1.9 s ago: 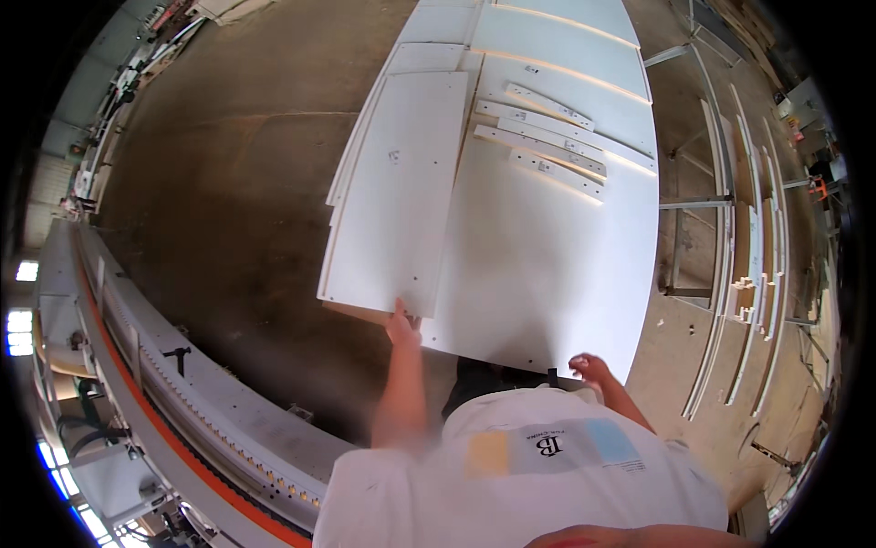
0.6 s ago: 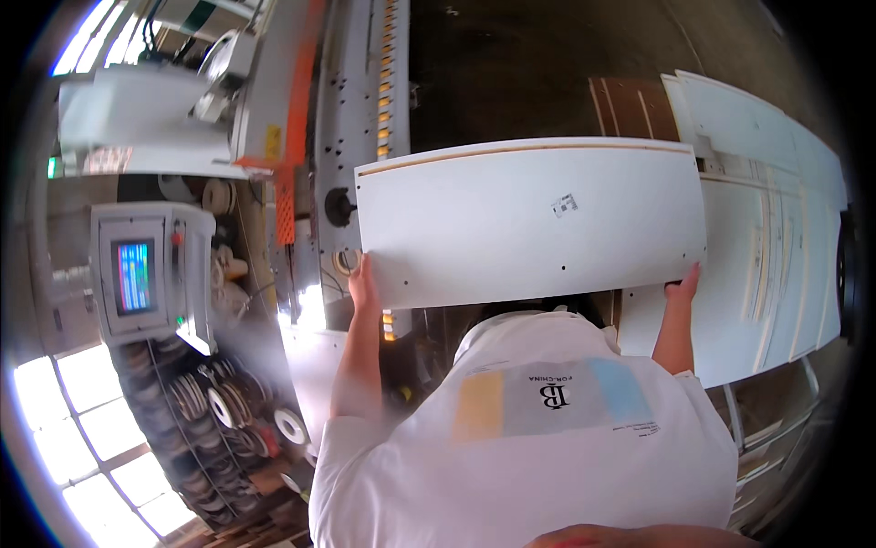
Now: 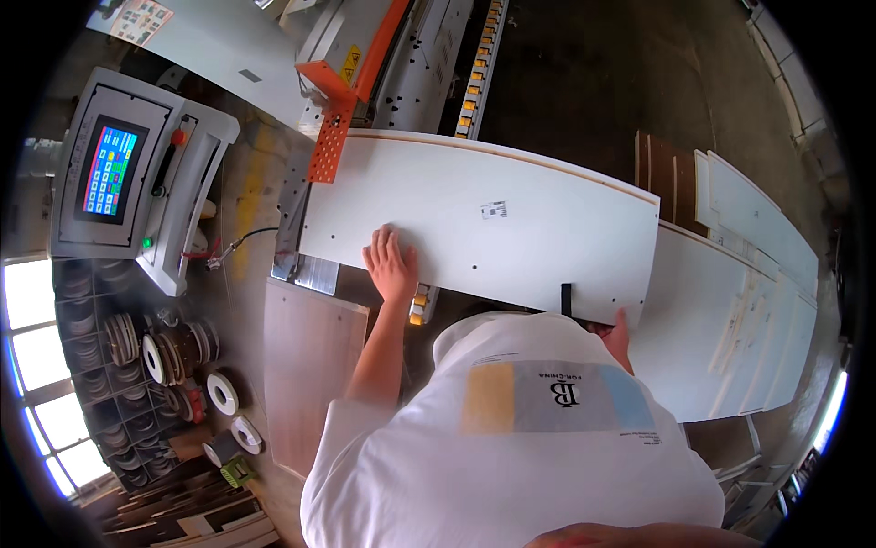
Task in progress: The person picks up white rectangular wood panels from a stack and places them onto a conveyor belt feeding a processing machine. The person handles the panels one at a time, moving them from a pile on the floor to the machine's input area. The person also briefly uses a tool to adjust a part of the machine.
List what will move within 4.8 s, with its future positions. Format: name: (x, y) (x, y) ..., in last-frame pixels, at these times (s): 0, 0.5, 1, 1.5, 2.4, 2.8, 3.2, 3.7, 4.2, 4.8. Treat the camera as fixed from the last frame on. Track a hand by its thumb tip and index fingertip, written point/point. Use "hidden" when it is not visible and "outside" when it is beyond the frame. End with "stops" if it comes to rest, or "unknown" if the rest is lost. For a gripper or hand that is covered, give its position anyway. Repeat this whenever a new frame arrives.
white grooved rectangular panel: (482, 219) (483, 195) (534, 145) (713, 55) stops
white panel with notched corner: (739, 205) (739, 205) (739, 205) (739, 205) (742, 214) (754, 210) (748, 197) (694, 174) (568, 229) (472, 252)
left hand: (409, 249)/(393, 232) (410, 220)/(393, 205) (415, 163)/(403, 150) (622, 202)/(622, 199) (688, 185)/(687, 187) (719, 189)/(717, 190) (711, 174)/(711, 176) (614, 160)/(618, 162) (418, 207)/(413, 224) (345, 257)/(327, 246)
right hand: (621, 309)/(610, 304) (622, 282)/(612, 282) (620, 234)/(603, 238) (644, 294)/(634, 297) (562, 328)/(551, 331) (555, 321)/(548, 324) (607, 330)/(602, 334) (726, 266)/(712, 250) (677, 270)/(661, 255) (650, 307)/(635, 292)

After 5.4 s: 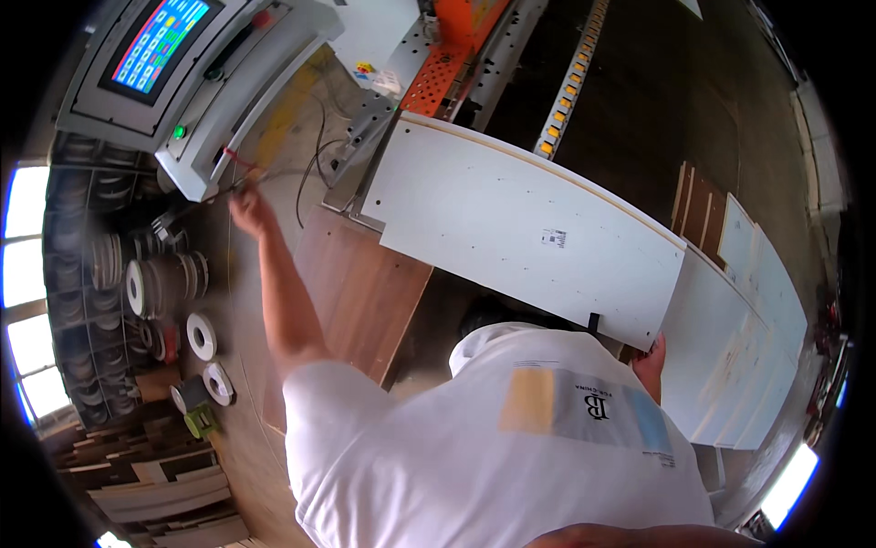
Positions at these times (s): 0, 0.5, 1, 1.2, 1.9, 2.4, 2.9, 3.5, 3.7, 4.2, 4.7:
white panel with notched corner: (531, 226) (533, 229) (589, 276) (614, 302) (655, 333) (658, 333) (623, 316) (649, 327) (611, 299) (566, 264) (630, 203)
metal air blow gun with hose: (235, 189) (296, 270) (491, 366) (440, 282) (569, 340) (445, 365) (377, 350) (492, 356) (477, 354) (433, 274) (456, 229)
left hand: (248, 180)/(245, 185) (288, 287)/(270, 283) (473, 380)/(456, 364) (440, 303)/(422, 296) (550, 351)/(539, 337) (441, 377)/(426, 369) (386, 356)/(379, 363) (473, 372)/(467, 373) (465, 373)/(463, 374) (462, 287)/(454, 274) (480, 244)/(469, 229)
right hand: (661, 333)/(650, 325) (656, 325)/(645, 324) (654, 318)/(639, 317) (653, 318)/(640, 314) (652, 317)/(635, 315) (652, 314)/(637, 316) (651, 306)/(638, 312) (659, 312)/(646, 317) (649, 312)/(634, 314) (641, 308)/(623, 306) (648, 281)/(632, 279)

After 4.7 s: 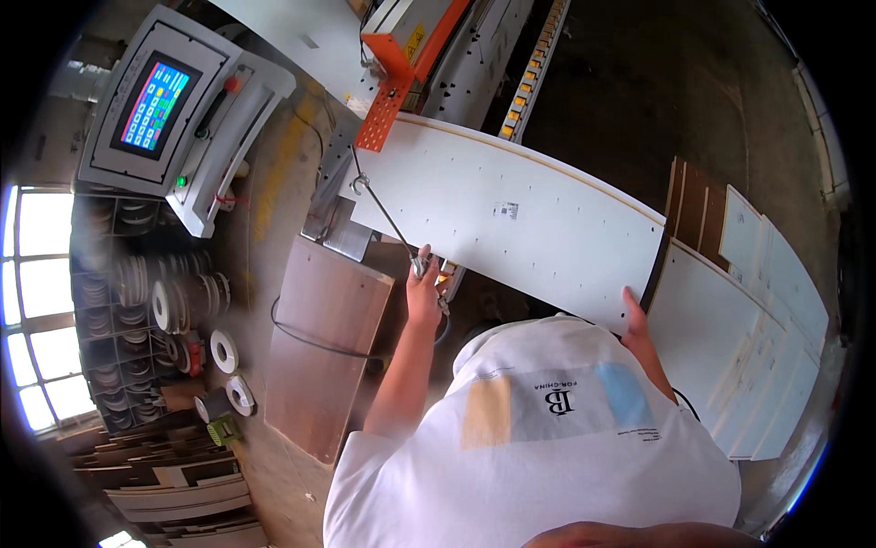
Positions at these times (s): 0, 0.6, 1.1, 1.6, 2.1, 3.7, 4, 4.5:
white panel with notched corner: (506, 215) (538, 148) outside stops
metal air blow gun with hose: (409, 251) (462, 190) (524, 274) (498, 270) (524, 302) hidden hidden hidden
left hand: (435, 263)/(428, 249) (475, 208)/(467, 212) (482, 286)/(480, 274) (490, 282)/(478, 265) (447, 304)/(450, 293) (365, 181)/(358, 176) (576, 218)/(580, 207) (647, 227)/(650, 222)
right hand: (627, 289)/(611, 287) (655, 216)/(642, 214) (656, 303)/(648, 298) (639, 326)/(630, 323) (644, 300)/(634, 295) (595, 345)/(590, 349) (609, 339)/(604, 343) (635, 346)/(626, 345)

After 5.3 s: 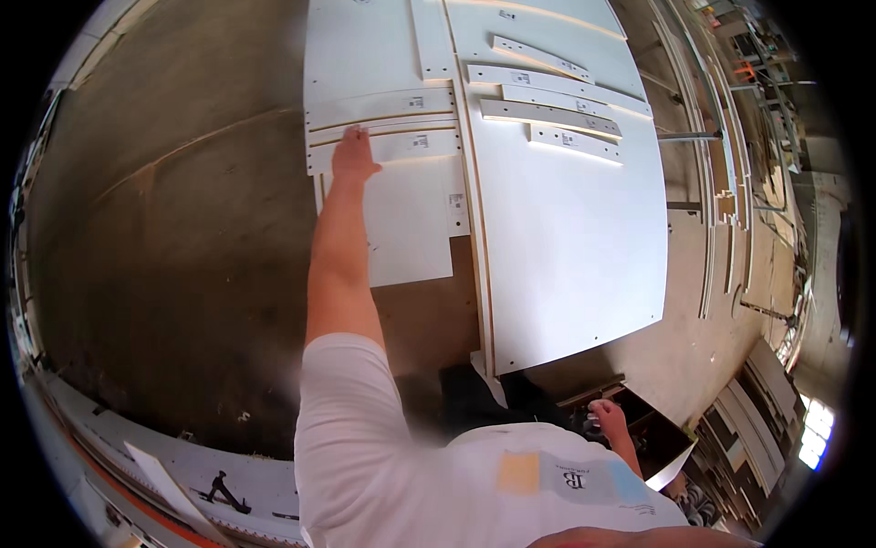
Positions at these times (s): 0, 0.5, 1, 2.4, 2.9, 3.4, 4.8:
narrow white grooved board: (383, 148) (393, 175) (410, 235) (457, 376) (469, 469) (523, 505) (427, 496)
narrow white grooved board: (381, 108) (366, 137) (363, 192) (518, 422) (488, 502) (484, 536) outside
left hand: (378, 167)/(363, 131) (378, 201)/(360, 164) (404, 281)/(388, 249) (500, 438)/(465, 435) (506, 501)/(497, 500) (541, 516)/(541, 516) (477, 540)/(471, 542)
right hand: (595, 405)/(591, 406) (585, 408)/(581, 409) (584, 386)/(582, 386) (505, 415)/(490, 407) (487, 468)/(486, 452) (486, 510)/(476, 500) (471, 534)/(463, 529)

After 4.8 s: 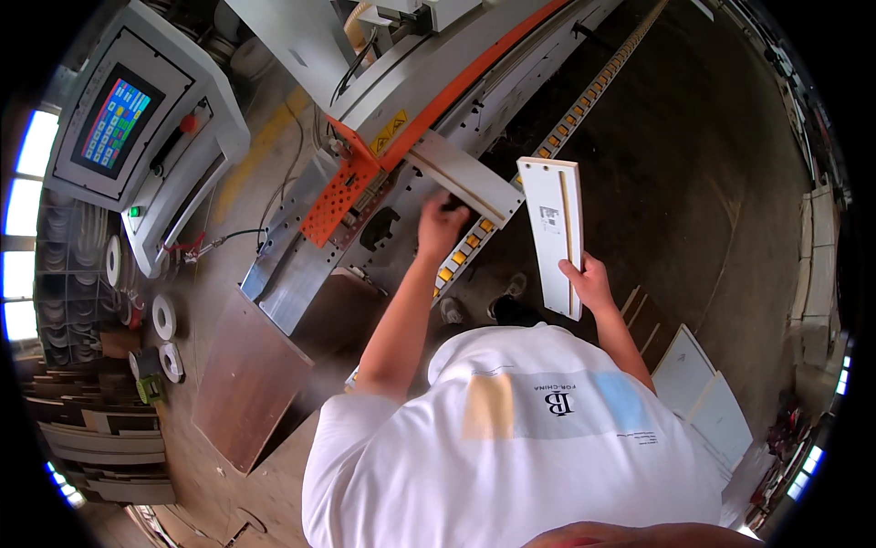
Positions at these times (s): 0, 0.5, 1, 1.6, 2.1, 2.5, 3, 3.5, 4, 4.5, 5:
narrow white grooved board: (463, 178) (601, 37) (601, 37) (601, 37) (601, 37) (601, 37) (601, 37) (601, 37) hidden hidden hidden
narrow white grooved board: (554, 236) (461, 254) (376, 272) (392, 251) (444, 204) (552, 204) stops
short white drilled strip: (664, 416) (664, 416) (664, 416) (664, 416) (664, 416) (664, 416) (664, 416) (664, 416) (662, 415) (650, 402) (619, 374)
left hand: (464, 212)/(445, 192) (465, 268)/(467, 269) (384, 262)/(369, 254) (391, 246)/(364, 238) (429, 196)/(399, 184) (439, 193)/(436, 183) (540, 362)/(540, 355) (579, 390)/(579, 384) (637, 388)/(642, 392) (618, 373)/(621, 379) (602, 358)/(603, 351)
right hand: (561, 264)/(562, 256) (509, 282)/(508, 272) (501, 301)/(501, 295) (541, 302)/(541, 298) (564, 334)/(563, 332) (546, 412)/(540, 412) (530, 429)/(524, 426) (500, 461)/(495, 455) (489, 478)/(483, 473) (497, 466)/(492, 462) (507, 468)/(500, 464)

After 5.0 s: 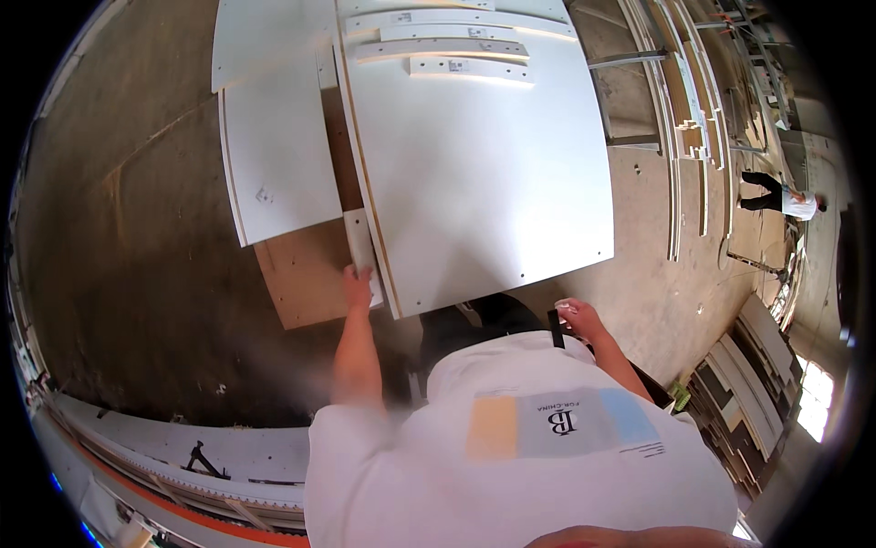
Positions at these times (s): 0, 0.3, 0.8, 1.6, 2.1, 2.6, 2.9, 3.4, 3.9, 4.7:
short white drilled strip: (363, 256) (343, 246) (450, 162) (464, 74) (436, 51) (475, 94) (487, 106) stops
short white drilled strip: (471, 68) (471, 68) (471, 68) (496, 82) (476, 53) (507, 94) (539, 104) stops
longer greyish-white drilled strip: (443, 48) (443, 48) (443, 48) (443, 48) (448, 54) (477, 98) (494, 109) stops
white labelled strip: (449, 33) (449, 33) (449, 33) (449, 33) (449, 33) (449, 33) (449, 33) (449, 33) (449, 33) (377, 141)
short white drilled strip: (435, 4) (435, 4) (435, 4) (435, 4) (435, 4) (435, 4) (435, 4) (434, 1) (427, 35) (368, 135)
left hand: (367, 270)/(359, 267) (346, 261)/(328, 255) (429, 190)/(428, 162) (444, 90)/(451, 68) (420, 69)/(420, 45) (465, 116)/(463, 87) (458, 49)/(455, 33) (406, 3)/outside (437, 51)/(441, 31) (387, 165)/(364, 162)
right hand: (559, 310)/(557, 308) (539, 266)/(536, 267) (516, 138)/(507, 166) (509, 139)/(504, 173) (508, 142)/(503, 175) (508, 141)/(506, 174) (503, 146)/(503, 176) (495, 153)/(505, 175) stops

